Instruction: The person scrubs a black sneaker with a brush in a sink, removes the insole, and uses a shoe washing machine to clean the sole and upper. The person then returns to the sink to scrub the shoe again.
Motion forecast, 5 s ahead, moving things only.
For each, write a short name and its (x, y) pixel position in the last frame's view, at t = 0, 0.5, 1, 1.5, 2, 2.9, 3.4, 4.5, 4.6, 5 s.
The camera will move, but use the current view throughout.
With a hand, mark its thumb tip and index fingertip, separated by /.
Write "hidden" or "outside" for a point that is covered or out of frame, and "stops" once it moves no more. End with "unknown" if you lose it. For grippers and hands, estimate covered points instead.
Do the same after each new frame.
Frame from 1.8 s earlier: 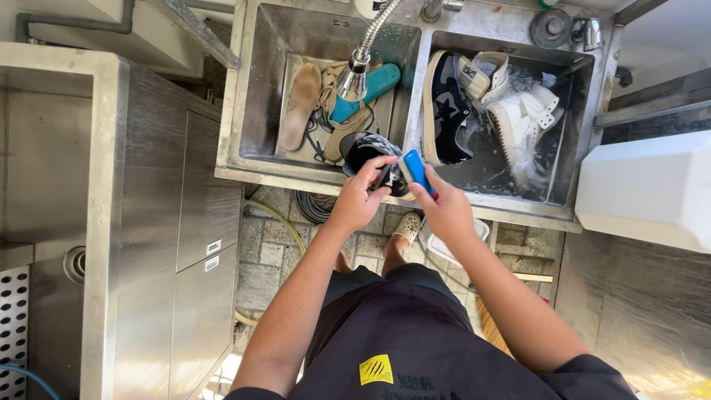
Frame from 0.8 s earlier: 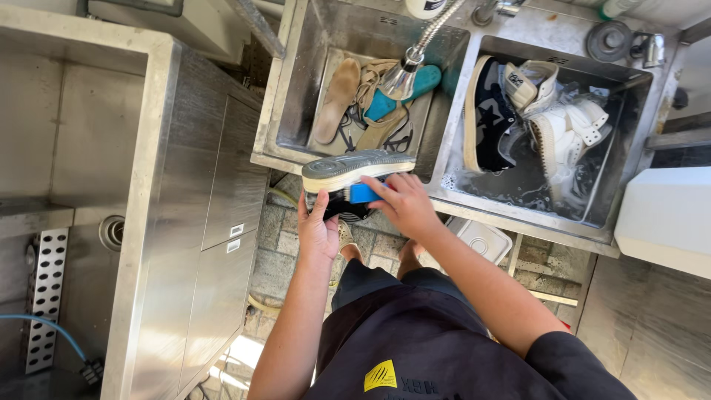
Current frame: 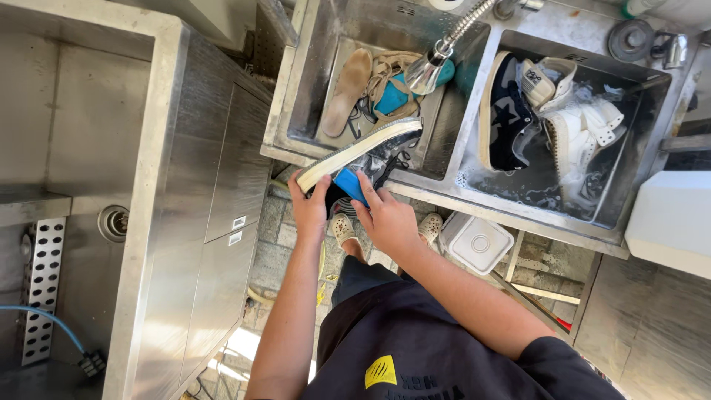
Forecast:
black sneaker with cream sole: (361, 162) (356, 159) (395, 181) (419, 182) (430, 180) (431, 180) (431, 182) (430, 186) (433, 185) (423, 186)
blue scrub brush: (351, 186) (399, 137) (423, 169) (463, 169) (495, 157) (490, 157) (496, 160) (495, 169) stops
dark grey insole with white logo: hidden hidden (363, 203) (378, 194) hidden hidden hidden (370, 194) (353, 194) (320, 130)
left hand: (324, 177)/(303, 169) (317, 177)/(323, 181) (346, 187)/(364, 209) (361, 174)/(352, 177) (404, 198)/(410, 183) (415, 186)/(406, 192) (406, 191)/(401, 191) (369, 176)/(356, 175) (347, 180)/(337, 175) (303, 155)/(312, 116)
right hand: (354, 206)/(360, 171) (393, 153)/(406, 121) (427, 188)/(435, 157) (458, 186)/(475, 157) (482, 165)/(493, 169) (459, 171)/(470, 158) (461, 175)/(475, 166) (464, 175)/(480, 166) stops

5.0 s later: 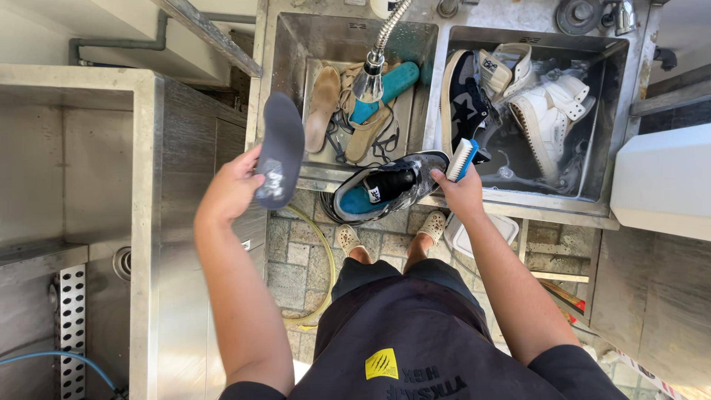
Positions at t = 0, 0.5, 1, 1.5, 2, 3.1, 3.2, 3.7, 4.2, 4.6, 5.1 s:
black sneaker with cream sole: (389, 188) (385, 184) (375, 187) (375, 187) (375, 187) (375, 187) (375, 187) (375, 187) (375, 187) (384, 176) (395, 167)
blue scrub brush: (462, 160) (460, 161) (423, 138) (442, 130) (436, 137) (436, 147) (437, 149) (436, 151) (428, 140) (453, 137) (455, 171)
dark grey insole with white logo: (279, 150) (339, 138) (380, 142) (405, 131) (405, 126) (423, 122) (423, 124) (424, 128) (404, 136) (331, 112) (323, 121)
left hand: (266, 176)/(270, 139) (323, 146)/(322, 139) (356, 147)/(353, 149) (318, 136)/(322, 137) (375, 160)/(369, 145) (378, 157)/(372, 148) (377, 159)/(367, 146) (370, 157)/(362, 144) (331, 133)/(341, 137) (317, 114)/(302, 110) (403, 192)/(395, 193)
right hand: (434, 173)/(449, 165) (434, 175)/(452, 163) (389, 150)/(393, 143) (403, 138)/(413, 127) (394, 143)/(400, 135) (395, 157)/(405, 146) (396, 157)/(406, 148) (395, 157)/(404, 144) (389, 147)/(397, 140) (429, 152)/(451, 139) (453, 187)/(465, 161)

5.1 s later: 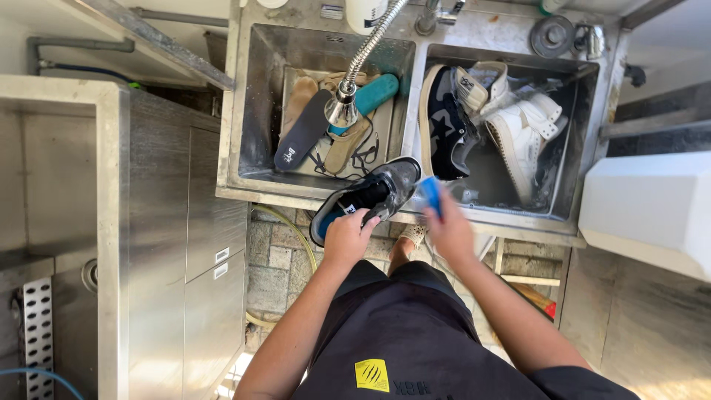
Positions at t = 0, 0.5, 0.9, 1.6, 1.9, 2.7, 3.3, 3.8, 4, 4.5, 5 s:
black sneaker with cream sole: (369, 198) (382, 201) (383, 218) (368, 216) (363, 208) (358, 208) (361, 211) (362, 211) (365, 211) (374, 214) (370, 197)
blue scrub brush: (431, 196) (488, 173) (391, 207) (379, 220) (369, 219) (368, 241) (379, 202) (415, 153) (377, 190) (390, 184) (359, 221)
left hand: (379, 218)/(372, 217) (377, 230)/(367, 196) (377, 235)/(377, 197) (362, 229)/(370, 196) (358, 213)/(368, 187) (358, 215)/(359, 191) (358, 205)/(344, 180) (358, 205)/(346, 183) (358, 205)/(345, 187) (363, 209)/(356, 193) (351, 199)/(346, 200)
right hand: (428, 211)/(441, 185) (488, 187)/(498, 179) (405, 218)/(395, 189) (389, 235)/(387, 206) (379, 235)/(381, 206) (378, 254)/(370, 230) (391, 213)/(386, 186) (416, 169)/(426, 142) (386, 209)/(389, 179) (397, 208)/(398, 180) (367, 241)/(365, 211)

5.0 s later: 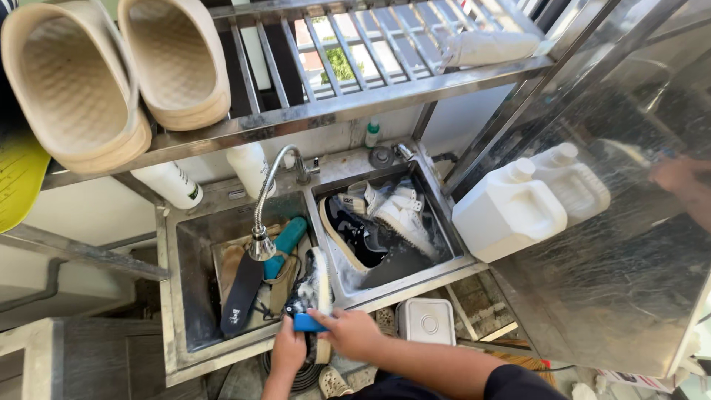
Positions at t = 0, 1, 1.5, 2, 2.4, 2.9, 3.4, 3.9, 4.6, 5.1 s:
black sneaker with cream sole: (309, 300) (314, 308) (311, 304) (312, 296) (309, 303) (285, 319) outside outside outside outside
blue scrub brush: (309, 323) (329, 270) (327, 252) (310, 309) (318, 317) (351, 290) (335, 309) (329, 308) (315, 322) hidden
left hand: (300, 319)/(297, 323) (310, 322)/(305, 331) (309, 322)/(303, 332) (307, 319)/(301, 328) (296, 308)/(298, 317) (285, 335)/(276, 324) outside outside outside outside
right hand: (322, 338)/(310, 312) (343, 284)/(337, 262) (340, 265)/(333, 247) (331, 326)/(316, 303) (336, 339)/(321, 312) (369, 306)/(367, 284) (350, 314)/(351, 289) (353, 309)/(340, 275) (260, 383)/(234, 362) outside

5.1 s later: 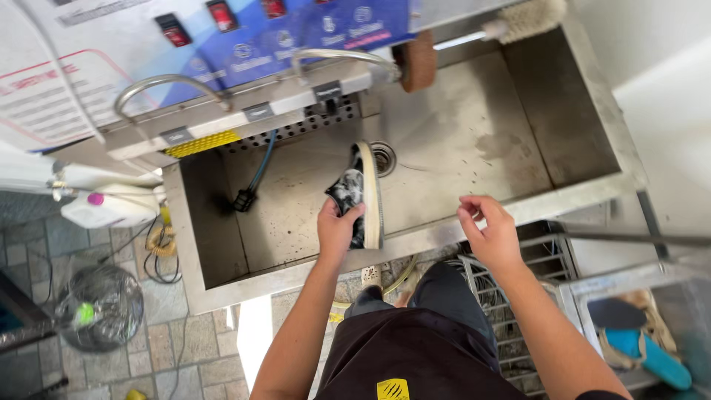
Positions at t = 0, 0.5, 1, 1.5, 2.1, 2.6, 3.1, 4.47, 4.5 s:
black sneaker with cream sole: (357, 197) (331, 196) (299, 186) (341, 177) (410, 133) (398, 120) (396, 120) (413, 158) (415, 158)
left hand: (362, 208)/(354, 198) (333, 197)/(320, 201) (300, 190)/(297, 188) (341, 179)/(338, 177) (407, 121)/(411, 129) (391, 110)/(394, 113) (390, 111)/(393, 114) (405, 193)/(411, 184) (405, 196)/(411, 187)
right hand: (459, 212)/(462, 200) (223, 40)/(225, 22) (156, 3)/(164, 1) (346, 185)/(351, 183) (420, 143)/(431, 126) (408, 114)/(412, 108) (407, 107)/(407, 110) (436, 165)/(450, 128) (436, 168)/(453, 127)

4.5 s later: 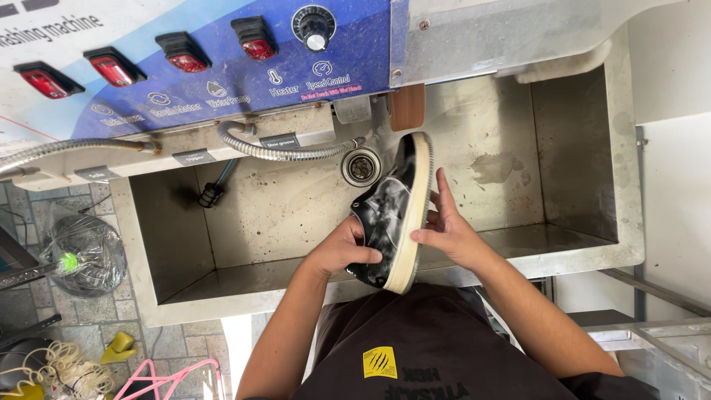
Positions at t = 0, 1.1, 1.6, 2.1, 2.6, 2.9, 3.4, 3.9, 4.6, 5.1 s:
black sneaker with cream sole: (393, 212) (418, 204) (416, 203) (412, 204) (407, 217) (410, 215) (409, 221) (403, 230) (411, 228) (401, 231)
left hand: (377, 259)/(386, 245) (374, 259)/(375, 254) (376, 258)/(375, 253) (380, 255)/(373, 251) (381, 259)/(378, 256) (384, 261)/(379, 260) (383, 265)/(379, 264) (379, 270)/(371, 266) (345, 272)/(350, 260) (328, 274)/(330, 248)
right hand: (414, 233)/(443, 171) (434, 215)/(455, 166) (446, 202)/(457, 170) (447, 205)/(445, 201) (436, 220)/(435, 216) (443, 214)/(441, 211) (437, 226)/(436, 223) (423, 244)/(422, 242) (458, 217)/(462, 177) (453, 232)/(454, 185)

